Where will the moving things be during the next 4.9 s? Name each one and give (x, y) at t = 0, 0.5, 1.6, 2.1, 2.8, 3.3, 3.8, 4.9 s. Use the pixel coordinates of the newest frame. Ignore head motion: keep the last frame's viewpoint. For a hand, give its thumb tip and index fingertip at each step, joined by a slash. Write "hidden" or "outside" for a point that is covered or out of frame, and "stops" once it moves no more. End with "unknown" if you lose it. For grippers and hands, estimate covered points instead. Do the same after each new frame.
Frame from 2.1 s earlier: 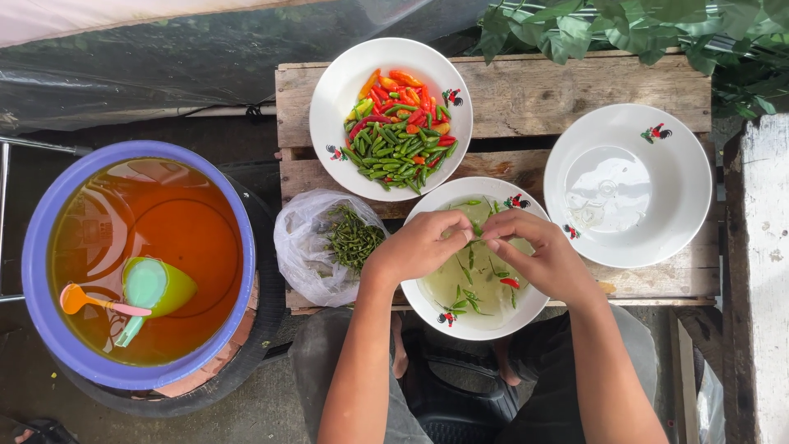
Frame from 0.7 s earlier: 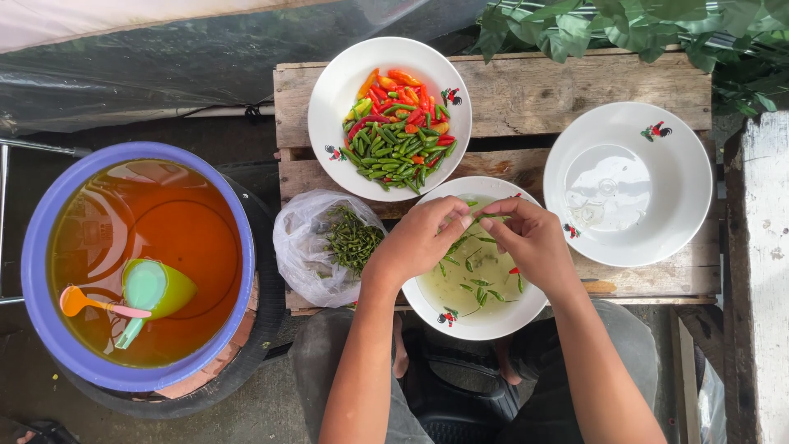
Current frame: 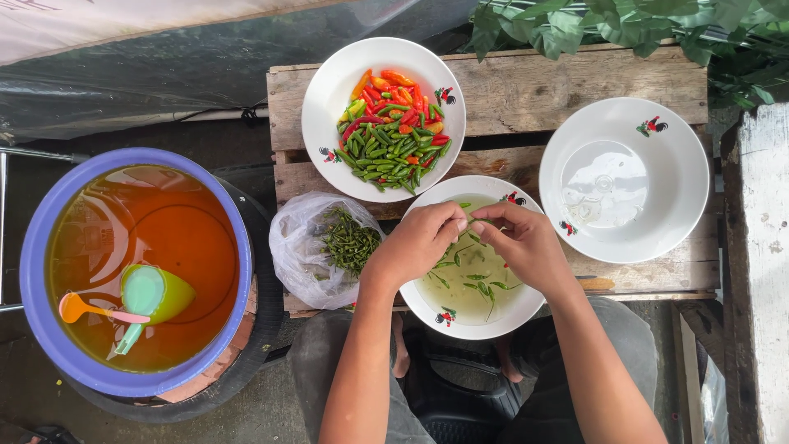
left hand: (458, 220)/(457, 234) (461, 219)/(459, 232) (469, 222)/(469, 232) (469, 223)/(468, 235) (467, 218)/(462, 230) (460, 216)/(454, 230) (467, 216)/(460, 230) (477, 223)/(480, 229)
right hand: (475, 228)/(474, 218) (485, 226)/(485, 218) (485, 229)/(483, 219) (502, 207)/(495, 210) (474, 227)/(473, 223) (498, 210)/(493, 211) (479, 226)/(478, 217) (486, 227)/(485, 220)

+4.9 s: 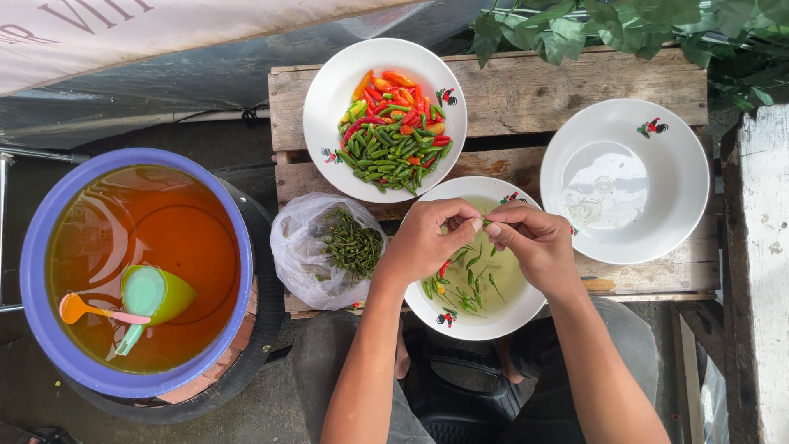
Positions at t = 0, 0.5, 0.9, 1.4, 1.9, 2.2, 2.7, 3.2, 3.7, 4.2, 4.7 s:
small green chili pepper: (486, 224) (488, 232) (492, 229) (501, 233) (501, 227) (470, 211) (419, 178) hidden hidden hidden hidden
left hand: (479, 223)/(482, 230) (482, 225)/(485, 232) (484, 226)/(486, 233) (490, 230)/(495, 234) (484, 229)/(495, 223) (438, 219)/(446, 212) (348, 245)/(350, 235) (344, 226)/(349, 224) (433, 256)/(444, 225) (465, 274)/(454, 256) (459, 238)/(479, 232)
right hand: (488, 227)/(487, 221) (491, 230)/(489, 224) (497, 230)/(495, 224) (506, 239)/(503, 227) (505, 237)/(501, 220) (471, 217)/(465, 205) (427, 185)/(427, 174) (414, 187)/(407, 173) (500, 281)/(505, 247) (470, 289)/(470, 253) (487, 278)/(475, 271)

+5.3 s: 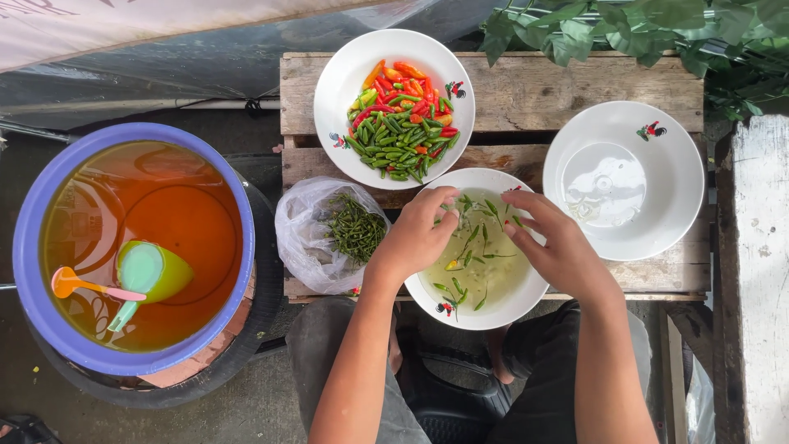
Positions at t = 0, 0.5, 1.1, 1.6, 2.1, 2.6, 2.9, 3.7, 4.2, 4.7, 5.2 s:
left hand: (451, 210)/(460, 193) (475, 222)/(472, 207) (493, 219)/(483, 237) (498, 225)/(486, 247) (487, 217)/(489, 210) (479, 221)/(486, 224) (472, 220)/(478, 228) (471, 214)/(472, 225) (470, 216)/(475, 224) (479, 215)/(477, 225) (478, 212)/(473, 225)
right hand: (503, 227)/(503, 199) (475, 244)/(476, 218) (491, 269)/(486, 260) (507, 249)/(501, 234) (489, 252)/(487, 244) (494, 228)/(490, 219) (491, 232)/(490, 223) (500, 220)/(498, 217) (501, 210)/(490, 211) (487, 228)/(488, 222) (490, 224)/(490, 221)

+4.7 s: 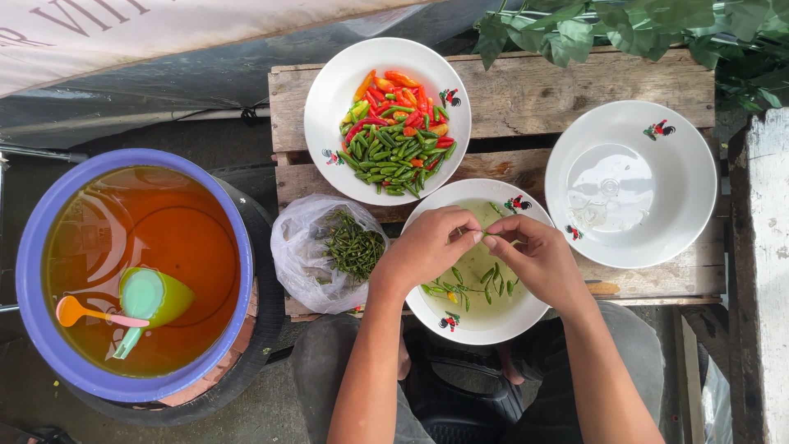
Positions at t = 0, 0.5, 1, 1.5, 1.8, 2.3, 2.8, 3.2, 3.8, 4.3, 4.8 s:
right hand: (486, 243)/(488, 235) (489, 239)/(489, 234) (502, 228)/(498, 226) (483, 240)/(483, 235) (494, 236)/(492, 231) (500, 230)/(493, 229) (489, 235)/(489, 230) (480, 238)/(486, 230) (508, 225)/(507, 222) (488, 236)/(490, 226) (488, 242)/(489, 237)

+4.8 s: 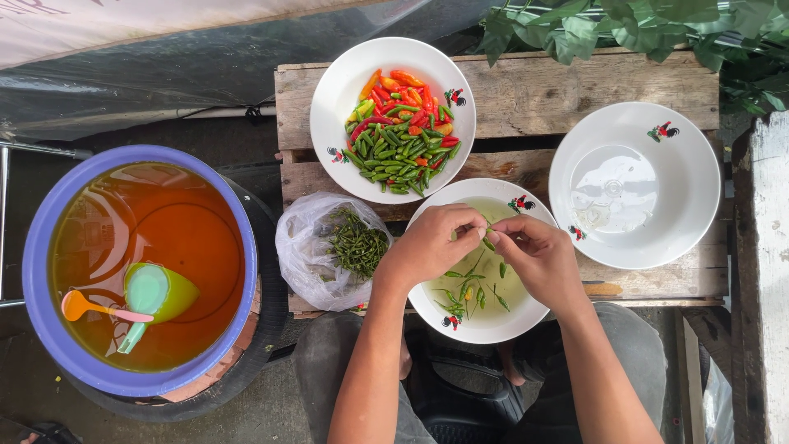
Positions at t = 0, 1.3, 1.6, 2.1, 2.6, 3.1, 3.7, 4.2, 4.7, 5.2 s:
small green chili pepper: (488, 234) (498, 234) (501, 234) (511, 235) (523, 236) (528, 238) (476, 221) (416, 204) hidden hidden
left hand: (482, 228)/(480, 240) (494, 238)/(493, 245) (495, 239)/(494, 245) (501, 237)/(503, 242) (504, 241)/(513, 240) (504, 240)/(513, 238) (460, 238)/(466, 232) (367, 240)/(373, 234) (333, 255)/(332, 243) (360, 259)/(373, 241)
right hand: (492, 241)/(493, 236) (506, 235)/(503, 234) (506, 236)/(504, 234) (514, 236)/(511, 233) (531, 235)/(517, 234) (535, 237)/(519, 235) (484, 227)/(479, 218) (423, 209)/(425, 202) (400, 191)/(396, 178) (462, 244)/(465, 222)

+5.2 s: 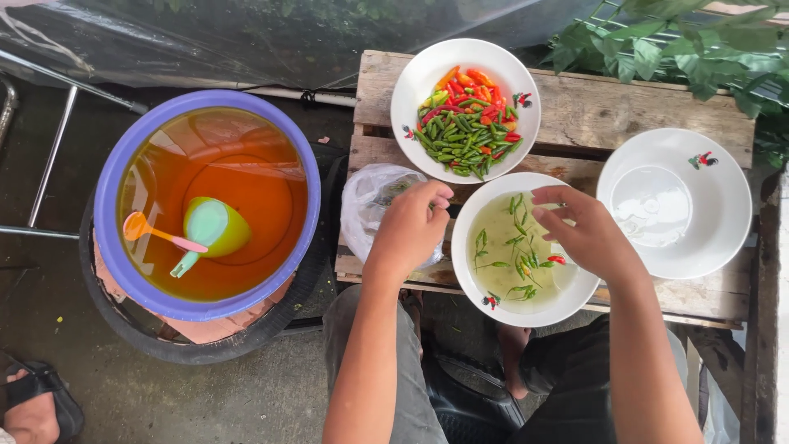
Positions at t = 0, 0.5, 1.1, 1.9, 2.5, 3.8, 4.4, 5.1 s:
left hand: (439, 210)/(450, 198) (505, 240)/(498, 219) (544, 227)/(531, 211) (546, 223)/(542, 230) (520, 221)/(509, 201) (536, 214)/(549, 215) (536, 211)/(546, 203) (528, 222)/(536, 215)
right hand: (532, 212)/(533, 197) (547, 256)/(553, 235) (539, 239)/(544, 220) (573, 229)/(565, 226) (555, 223)/(556, 196) (579, 225)/(563, 229) (580, 219)/(579, 212) (551, 232)/(540, 220)

